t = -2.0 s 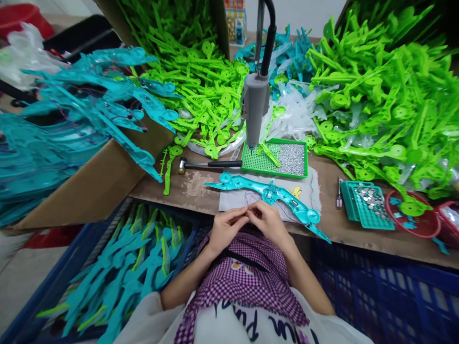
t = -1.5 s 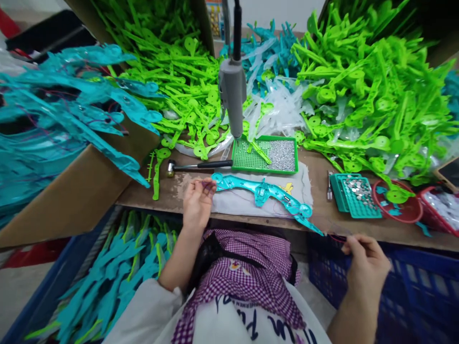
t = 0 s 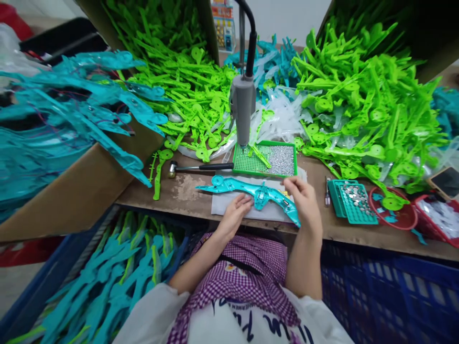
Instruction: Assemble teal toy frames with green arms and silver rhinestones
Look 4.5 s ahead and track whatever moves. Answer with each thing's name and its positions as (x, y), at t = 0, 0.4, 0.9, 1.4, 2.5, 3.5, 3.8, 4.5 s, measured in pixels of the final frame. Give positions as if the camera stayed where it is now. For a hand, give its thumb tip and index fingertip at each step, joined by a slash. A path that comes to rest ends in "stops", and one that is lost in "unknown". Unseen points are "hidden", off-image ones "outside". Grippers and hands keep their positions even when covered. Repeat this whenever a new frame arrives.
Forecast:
thin purple string: (269, 192) (273, 202) (272, 204) (269, 205) (262, 200) (263, 202) (263, 202) (262, 197)
left hand: (251, 202)/(246, 194) (261, 193)/(256, 196) (259, 192)/(254, 193) (259, 191)/(252, 192) (258, 192)/(249, 192) (259, 195)/(260, 196) (260, 196)/(261, 195) (259, 197)/(258, 199)
right hand: (286, 181)/(282, 186) (285, 207)/(282, 209) (284, 211)/(283, 215) (275, 208)/(277, 215) (266, 202)/(264, 200) stops

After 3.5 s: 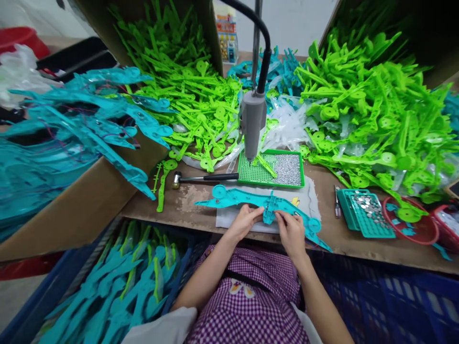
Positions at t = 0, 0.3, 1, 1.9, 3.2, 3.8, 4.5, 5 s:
thin purple string: (270, 213) (270, 213) (268, 207) (265, 204) (261, 211) (268, 230) (269, 229) hidden
left hand: (267, 208)/(267, 209) (268, 209)/(269, 208) (266, 209)/(265, 211) (255, 200)/(254, 205) (220, 182)/(218, 183) (209, 195)/(212, 197) (197, 209)/(200, 206) (195, 207)/(199, 202)
right hand: (276, 216)/(273, 213) (276, 214)/(275, 213) (274, 214)/(272, 212) (276, 210)/(274, 211) (308, 245)/(306, 238) (280, 222)/(280, 207) (282, 223)/(282, 208) (284, 223)/(282, 208)

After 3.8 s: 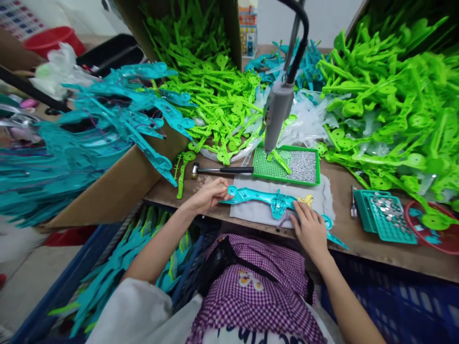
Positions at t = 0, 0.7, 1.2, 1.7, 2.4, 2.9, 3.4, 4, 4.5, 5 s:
teal toy bow frame: (278, 204) (281, 207) (281, 206) (282, 210) (277, 208) (277, 212) (277, 212) (277, 212) (282, 215) (287, 214)
green plastic arm: hidden hidden hidden hidden (211, 154) (225, 180) (233, 206) (216, 190) (215, 194) (220, 195)
left hand: (227, 186)/(228, 188) (214, 198)/(217, 195) (212, 196)/(215, 192) (207, 190)/(204, 173) (202, 160)/(203, 155) (211, 193)/(212, 187) (207, 193)/(216, 192) (215, 232)/(218, 232) (221, 221)/(225, 221) (223, 225)/(226, 225)
right hand: (293, 216)/(294, 202) (294, 218)/(295, 204) (296, 217)/(296, 203) (295, 219)/(294, 206) (278, 215)/(277, 202) (245, 186)/(237, 166) (257, 229)/(258, 220) (229, 211)/(230, 195) (233, 208)/(223, 198) (237, 214)/(230, 199)

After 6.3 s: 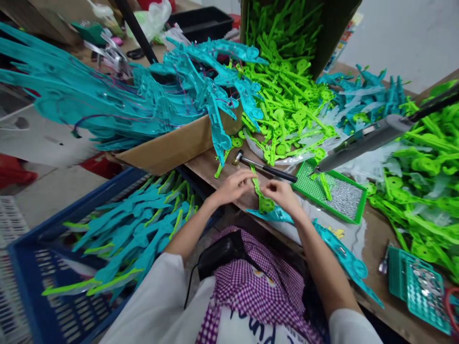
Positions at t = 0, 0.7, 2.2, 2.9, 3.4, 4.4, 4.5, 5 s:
thin purple string: (259, 183) (253, 175) (251, 172) (253, 180) (256, 189) (256, 190) (255, 188) (252, 182)
left hand: (254, 191)/(258, 180) (250, 181)/(255, 177) stops
right hand: (262, 194)/(263, 197) (254, 180)/(256, 182) (253, 179)/(254, 180) (254, 190)/(253, 188) (257, 196)/(260, 197) (256, 197)/(260, 199) (255, 193)/(259, 193) (252, 188)/(253, 185)

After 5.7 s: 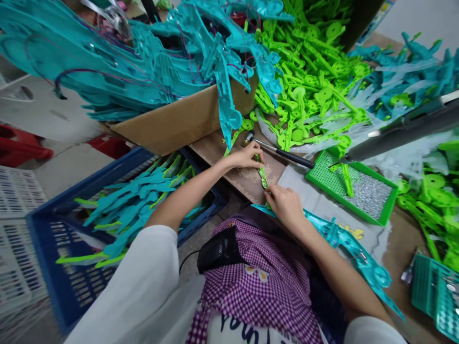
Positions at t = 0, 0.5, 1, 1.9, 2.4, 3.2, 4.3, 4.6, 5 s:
thin purple string: (263, 180) (264, 181) (267, 184) (277, 197) (279, 198) (281, 202) (289, 204) (291, 205) (293, 206)
left hand: (262, 168)/(262, 164) (263, 168)/(262, 163) (263, 168)/(264, 165) (278, 197)/(277, 196) (274, 193)/(277, 195) (274, 193)/(277, 195) (271, 196)/(289, 205) stops
right hand: (268, 193)/(267, 193) (273, 196)/(270, 196) (284, 204)/(274, 196) (288, 207)/(279, 200) (288, 208)/(281, 204) (288, 217)/(284, 209) (295, 207)/(293, 202) (298, 208)/(296, 208) (303, 212)/(294, 210)

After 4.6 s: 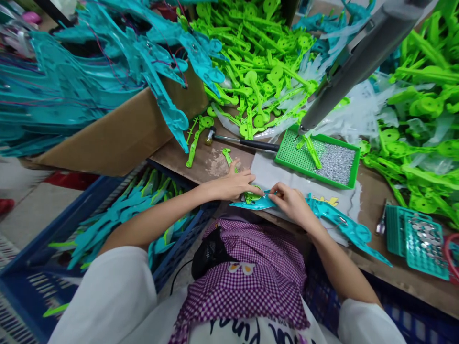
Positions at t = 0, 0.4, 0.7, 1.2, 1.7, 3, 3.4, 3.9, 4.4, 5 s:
thin purple string: (264, 193) (267, 194) (269, 196) (270, 195) (270, 196) (279, 197) (279, 198) (276, 197) (250, 172) (236, 173)
left hand: (243, 189)/(262, 194) (242, 189)/(264, 194) (243, 189)/(263, 194) (243, 188)/(265, 194) (241, 187)/(266, 193) (243, 187)/(266, 195) (243, 188)/(266, 195) (247, 185)/(259, 178) (243, 184)/(247, 170) (228, 165)/(230, 161)
right hand: (270, 195)/(270, 195) (276, 197)/(269, 197) (278, 198)/(273, 198) (280, 197)/(274, 195) (283, 199)/(275, 198) (292, 201)/(292, 200) (290, 197)/(293, 201) (292, 199)/(294, 202) (264, 171)/(257, 168) (245, 196)/(240, 185)

